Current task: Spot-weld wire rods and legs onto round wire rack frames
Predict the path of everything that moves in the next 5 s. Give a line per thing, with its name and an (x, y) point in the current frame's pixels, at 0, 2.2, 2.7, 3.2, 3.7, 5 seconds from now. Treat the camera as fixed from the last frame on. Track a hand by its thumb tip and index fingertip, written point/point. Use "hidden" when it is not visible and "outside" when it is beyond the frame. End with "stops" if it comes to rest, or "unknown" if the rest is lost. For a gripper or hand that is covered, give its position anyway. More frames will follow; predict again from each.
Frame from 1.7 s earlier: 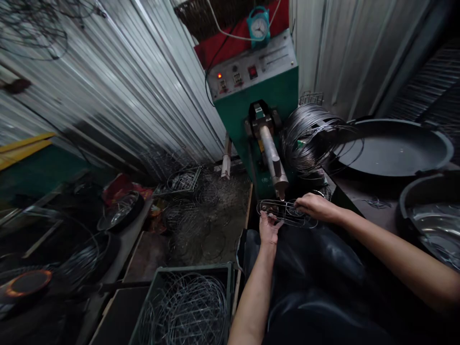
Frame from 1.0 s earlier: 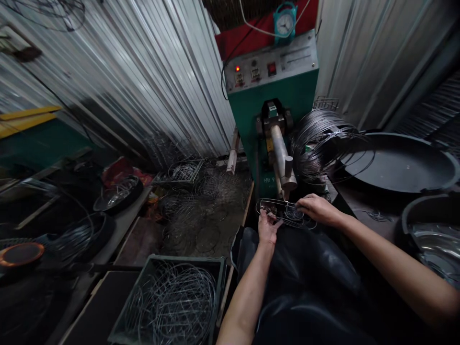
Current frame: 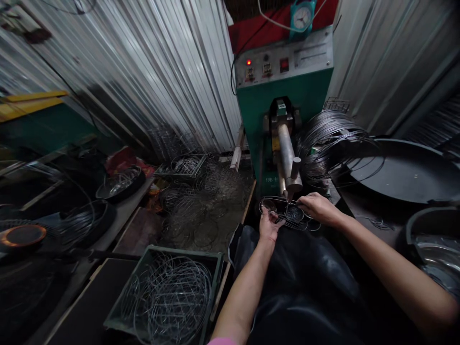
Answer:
round wire rack: (290, 213) (289, 220) (285, 218) (282, 219) (275, 222) (271, 229)
shiny steel bowl: (440, 261) hidden outside outside outside outside
left hand: (262, 206)/(269, 210) (298, 247)/(319, 259) (288, 239)/(302, 241) (286, 242)/(291, 243) (268, 245)/(270, 246) (257, 258)/(261, 253)

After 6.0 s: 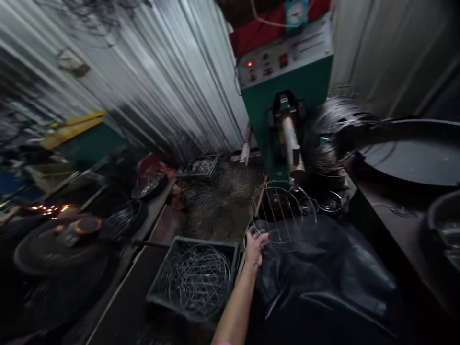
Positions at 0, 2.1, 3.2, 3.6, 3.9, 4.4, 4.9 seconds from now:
round wire rack: (283, 214) (291, 228) (294, 214) (299, 229) (291, 221) (295, 217) (287, 247)
left hand: (265, 234)/(254, 227) (273, 241)/(259, 228) (278, 239)/(273, 232) (276, 245)/(268, 235) (270, 237)/(257, 223) (275, 232)/(266, 217) (261, 256)/(255, 240)

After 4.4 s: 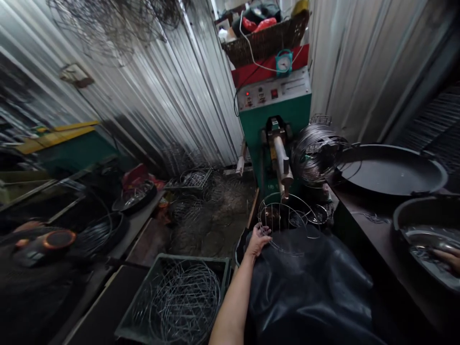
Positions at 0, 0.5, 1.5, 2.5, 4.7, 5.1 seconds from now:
round wire rack: (287, 224) (281, 253) (273, 260) (268, 258) (273, 257) (270, 250)
left hand: (269, 238)/(260, 225) (256, 262)/(250, 247) (253, 271)/(239, 259) (247, 261)/(239, 253) (263, 290)/(268, 272) (265, 281)/(266, 262)

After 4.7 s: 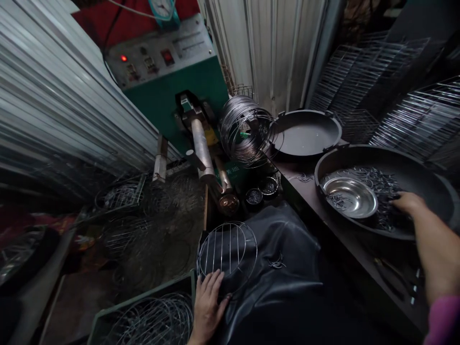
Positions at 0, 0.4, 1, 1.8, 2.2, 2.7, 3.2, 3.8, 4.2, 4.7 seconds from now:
round wire rack: (227, 254) (220, 250) (210, 238) (223, 231) (226, 228) (224, 222) (224, 214) (225, 209) (224, 205) (220, 195)
handful of small bent wire legs: hidden (416, 204) (275, 259) (266, 259) stops
left hand: (223, 293)/(222, 274) (222, 285)/(217, 266) (220, 266)/(207, 249) (228, 265)/(220, 245) (231, 266)/(225, 247) (217, 260)/(221, 258) (217, 244)/(220, 242) (217, 240)/(222, 235) (220, 236)/(222, 235) (216, 226)/(215, 212)

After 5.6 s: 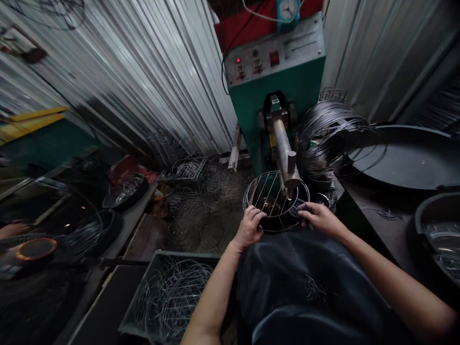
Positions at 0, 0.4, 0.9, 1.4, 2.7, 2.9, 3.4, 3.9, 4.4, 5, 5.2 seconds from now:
left hand: (258, 228)/(267, 215) (255, 229)/(265, 216) (256, 229)/(265, 214) (258, 228)/(267, 214) (271, 227)/(267, 215) (273, 229)/(267, 216) (274, 227)/(273, 215) (271, 223)/(271, 213) (273, 224)/(273, 215) (272, 222)/(273, 213) (272, 219)/(273, 211)
right hand: (298, 214)/(296, 214) (294, 213)/(295, 213) (294, 210)/(293, 211) (295, 208)/(293, 208) (326, 288)/(321, 291) (328, 280)/(327, 277) (297, 212)/(295, 213) (301, 203)/(298, 203) (296, 210)/(293, 211) (295, 210)/(292, 211) (294, 207)/(292, 208)

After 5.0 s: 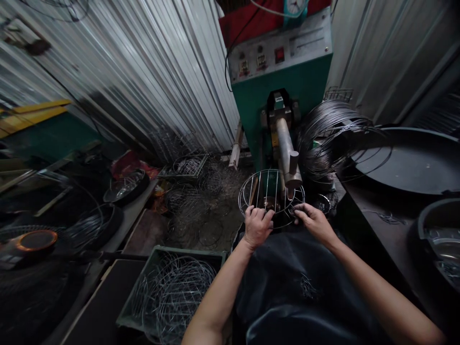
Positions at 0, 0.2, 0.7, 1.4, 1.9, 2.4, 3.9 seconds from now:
left hand: (272, 222)/(273, 213) (272, 219)/(273, 210) (273, 218)/(274, 209) (251, 197)/(244, 196) (251, 206)/(247, 212) (252, 205)/(245, 214) (257, 196)/(251, 206)
right hand: (295, 210)/(293, 211) (295, 206)/(292, 208) (296, 206)/(294, 206) (312, 282)/(306, 285) (314, 274)/(314, 275) (287, 218)/(285, 218) (298, 207)/(295, 206)

